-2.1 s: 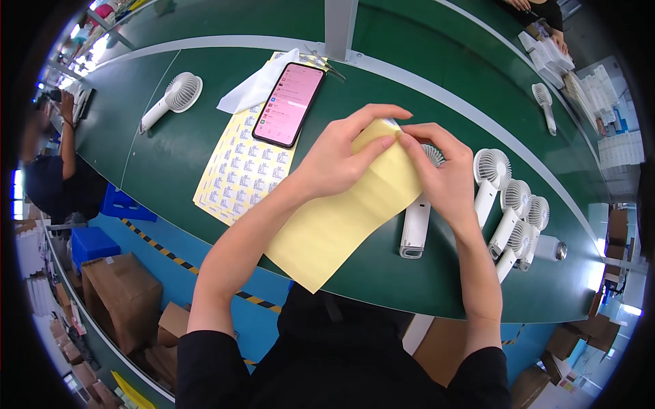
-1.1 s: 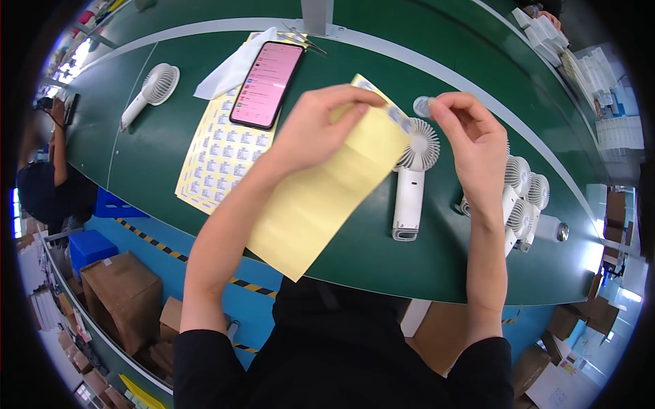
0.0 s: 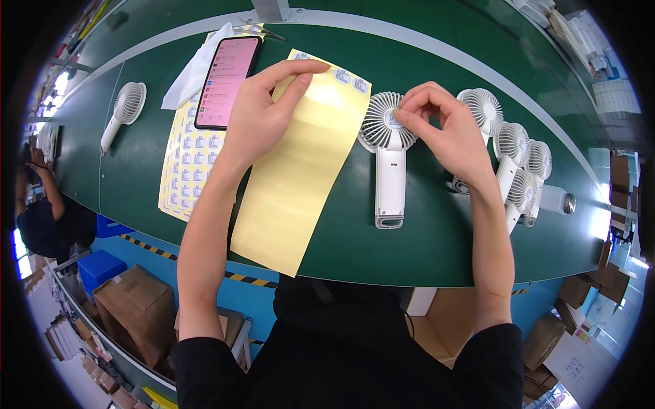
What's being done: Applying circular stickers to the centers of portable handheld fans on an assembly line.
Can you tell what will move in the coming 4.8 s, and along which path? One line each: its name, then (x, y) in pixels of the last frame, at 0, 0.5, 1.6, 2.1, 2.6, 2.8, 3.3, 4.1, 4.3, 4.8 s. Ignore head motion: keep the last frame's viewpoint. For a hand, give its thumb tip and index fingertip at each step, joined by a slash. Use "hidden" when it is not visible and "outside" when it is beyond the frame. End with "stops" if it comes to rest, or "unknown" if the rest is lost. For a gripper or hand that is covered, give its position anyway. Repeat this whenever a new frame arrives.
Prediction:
yellow sticker backing sheet: (299, 172) (299, 172) (308, 151) (321, 162) (312, 167) (322, 160) (319, 164) (333, 175) (324, 173) (321, 183)
white handheld fan: (390, 156) (390, 156) (396, 156) outside outside stops
white handheld fan: (483, 123) (483, 123) (483, 123) (483, 123) (483, 123) (483, 123) (454, 126) (405, 179) stops
round label sticker: (343, 76) (342, 75) (320, 46) (345, 54) (339, 59) (338, 57) (343, 66) (354, 65) (347, 71) (364, 67)
left hand: (308, 78)/(325, 72) (307, 77)/(324, 72) (290, 60)/(300, 49) (317, 62)/(327, 56) (309, 67)/(323, 60) (306, 71)/(322, 64) (305, 86)/(328, 77) (329, 89)/(338, 65) (330, 91)/(341, 62) (350, 108)/(360, 92)
right hand: (400, 118)/(407, 117) (399, 118)/(407, 117) (379, 173)/(421, 180) outside (442, 34)/(451, 48) (474, 99)/(496, 131) (442, 142)/(465, 141) (361, 91)/(366, 62) (353, 86)/(356, 61) (371, 77)/(373, 66)

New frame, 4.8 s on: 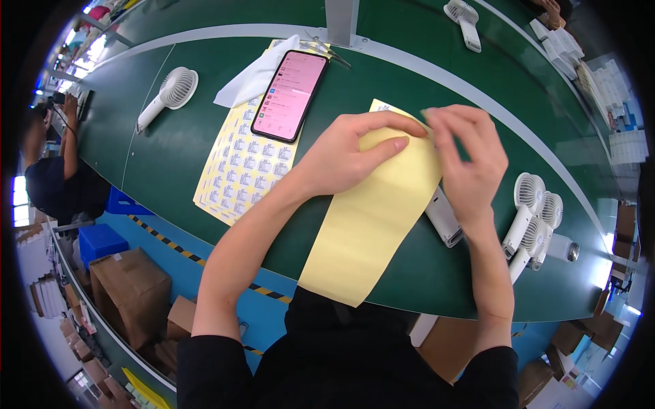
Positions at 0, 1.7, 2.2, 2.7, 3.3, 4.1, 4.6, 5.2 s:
yellow sticker backing sheet: (370, 210) (356, 198) (357, 199) (356, 200) (355, 201) (352, 201) (367, 202) (388, 215)
white handheld fan: (441, 213) (441, 213) (441, 213) (441, 213) (420, 195) (419, 194) (492, 39) (492, 39)
round label sticker: (426, 113) (418, 161) (419, 161) (419, 161) (423, 160) (425, 157) hidden hidden
left hand: (408, 148)/(417, 135) (364, 115)/(373, 117) (366, 115)/(373, 116) (366, 115)/(373, 116) (369, 114)/(378, 116) (368, 109)/(378, 107) (377, 116)/(387, 113) (384, 140)/(402, 135)
right hand: (430, 124)/(434, 114) (425, 162)/(429, 157) unknown

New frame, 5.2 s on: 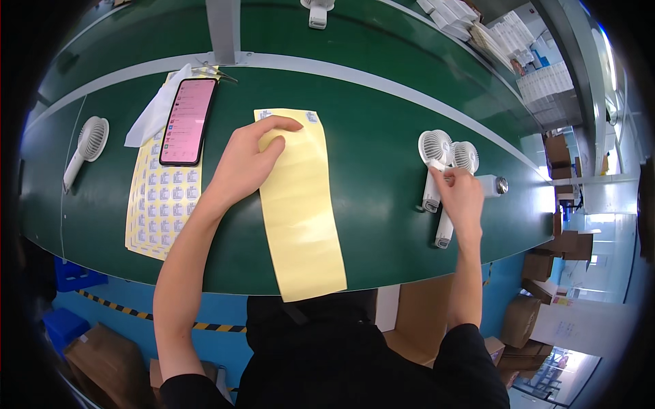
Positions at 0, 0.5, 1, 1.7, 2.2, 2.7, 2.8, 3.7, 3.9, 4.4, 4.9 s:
yellow sticker backing sheet: (299, 204) (295, 212) (334, 229) (363, 193) (363, 193) (363, 193) (363, 193) (363, 193) (363, 193) (363, 193) (297, 194)
white handheld fan: (434, 168) (368, 136) (313, 150) (312, 167) (308, 152) (314, 146) (314, 146) (303, 142) (302, 143) (301, 143) (291, 49)
left hand: (279, 140)/(296, 131) (276, 152)/(298, 147) (304, 183)/(302, 150) (334, 186)/(333, 158) (328, 171)/(327, 158) (336, 170)/(332, 168) (335, 162)/(331, 168) (331, 152)/(331, 157) (330, 151)/(331, 156) (330, 150)/(331, 156) (300, 119)/(303, 126)
right hand: (435, 167)/(446, 179) (357, 154)/(371, 141) (300, 190)/(302, 161) (297, 219)/(291, 209) (293, 202)/(294, 188) (315, 183)/(317, 164) (314, 184)/(315, 166) (315, 185)/(311, 167) (314, 185)/(310, 167) (313, 184)/(309, 170) (303, 51)/(306, 64)

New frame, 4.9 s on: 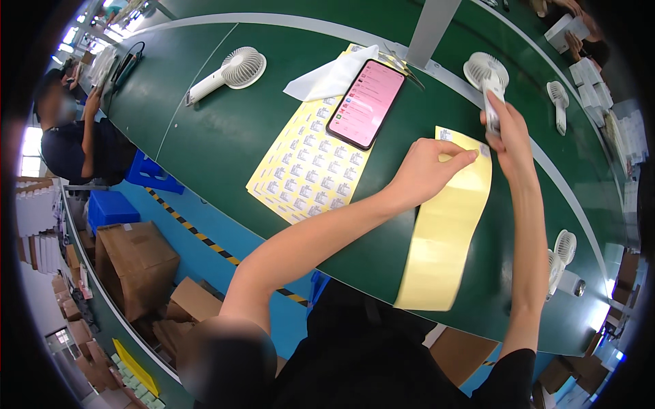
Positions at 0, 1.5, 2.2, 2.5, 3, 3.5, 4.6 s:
yellow sticker backing sheet: (448, 223) (446, 232) (432, 230) (422, 233) (427, 233) (439, 234) (425, 245)
white handheld fan: (490, 90) (527, 77) stops
left hand: (477, 158)/(469, 161) (464, 168)/(468, 152) (456, 165)/(456, 141) (456, 166)/(455, 143) (454, 186)/(463, 168) (457, 184)/(469, 148) (463, 170)/(474, 148)
right hand: (491, 91)/(484, 102) (459, 203)/(481, 182) (463, 209)/(470, 192) (460, 211)/(466, 197) (450, 206)/(457, 196) (463, 207)/(470, 197) (470, 211)/(483, 190)

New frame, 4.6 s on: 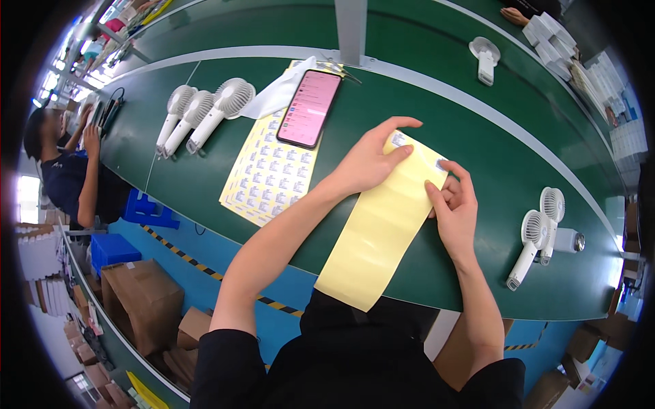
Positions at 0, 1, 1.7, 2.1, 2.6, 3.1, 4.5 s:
yellow sticker backing sheet: (384, 225) (367, 220) (358, 221) (362, 226) (374, 206) (397, 210) (452, 211)
white handheld fan: (221, 110) (221, 110) (277, 84) (467, 167) (477, 164) (467, 158) (428, 175)
left hand: (409, 147)/(417, 124) (338, 88)/(334, 71) (286, 122)/(254, 107) (396, 172)/(374, 133) (397, 149)/(403, 110) (406, 154)/(415, 151) (442, 192)/(438, 185)
right hand: (428, 185)/(438, 163) (415, 180)/(418, 164) (396, 174)/(390, 166) (461, 168)/(442, 160) (458, 176)/(448, 163) (456, 179)/(445, 170) (419, 211)/(407, 209)

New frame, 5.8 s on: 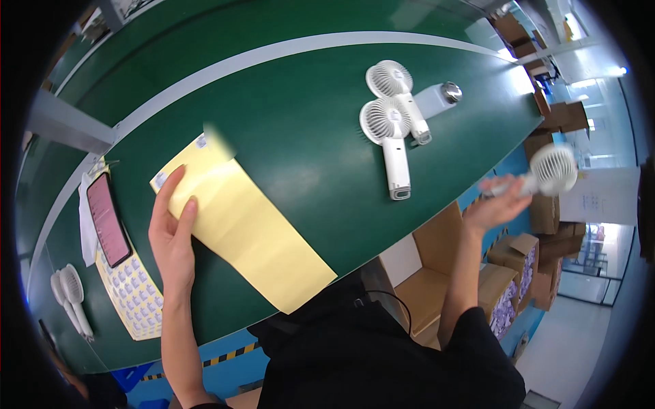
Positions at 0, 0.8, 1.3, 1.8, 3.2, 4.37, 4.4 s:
yellow sticker backing sheet: (246, 220) (243, 236) (211, 235) (210, 229) (240, 199) (232, 226) (230, 222)
white handheld fan: (392, 143) (392, 143) (383, 132) (374, 83) hidden (86, 128) (86, 128)
white handheld fan: (76, 297) (76, 297) (76, 297) (76, 297) (76, 297) (108, 176) (121, 164)
left hand: (194, 203)/(183, 171) (208, 193)/(202, 168) (180, 178)/(179, 160) (173, 178)/(169, 159) (191, 160)/(192, 143) (178, 165)/(178, 158) (180, 164)/(184, 159)
right hand: (521, 180)/(518, 178) (478, 171)/(481, 170) (391, 144)/(402, 112) (377, 94)/(392, 88) unknown

